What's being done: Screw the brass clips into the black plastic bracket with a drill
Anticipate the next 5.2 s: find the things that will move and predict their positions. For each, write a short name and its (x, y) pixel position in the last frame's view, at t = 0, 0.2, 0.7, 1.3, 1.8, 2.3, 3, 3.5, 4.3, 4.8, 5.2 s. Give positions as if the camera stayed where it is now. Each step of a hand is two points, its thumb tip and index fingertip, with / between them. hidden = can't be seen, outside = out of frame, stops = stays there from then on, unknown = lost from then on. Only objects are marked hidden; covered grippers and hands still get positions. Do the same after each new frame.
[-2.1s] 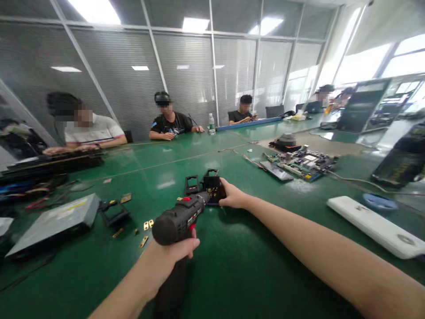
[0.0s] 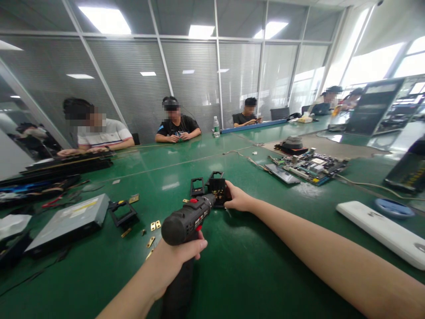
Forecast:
black and red cordless drill: (186, 223) (185, 223) (186, 223) (185, 224) (186, 224) (190, 225) (193, 225) (192, 226) (196, 225) (187, 224) (195, 224)
left hand: (210, 240)/(204, 239) (209, 239)/(203, 239) (209, 239)/(204, 240) (209, 239)/(203, 239) (208, 240)/(205, 241) (207, 241)/(205, 242) (210, 242)/(206, 241) (212, 241)/(205, 227) (219, 247)/(211, 238) (205, 258)/(207, 234) (211, 257)/(211, 240)

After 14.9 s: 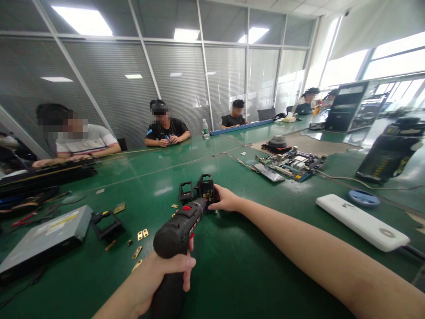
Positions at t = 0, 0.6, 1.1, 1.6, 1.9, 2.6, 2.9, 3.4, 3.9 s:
left hand: (195, 260)/(195, 251) (195, 259)/(195, 249) (195, 260)/(195, 251) (195, 260)/(194, 253) (194, 260)/(195, 253) (195, 261)/(193, 260) (195, 259)/(194, 255) (195, 260)/(195, 252) (195, 261)/(193, 256)

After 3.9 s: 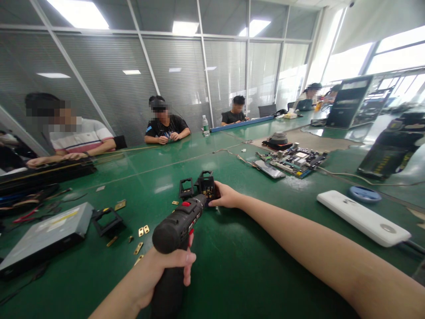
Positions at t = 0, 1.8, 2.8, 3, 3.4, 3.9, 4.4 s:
left hand: (195, 256)/(194, 251) (196, 255)/(196, 248) (197, 252)/(199, 245) (198, 253)/(199, 244) (198, 253)/(196, 248) (196, 256)/(195, 250) (195, 254)/(196, 245)

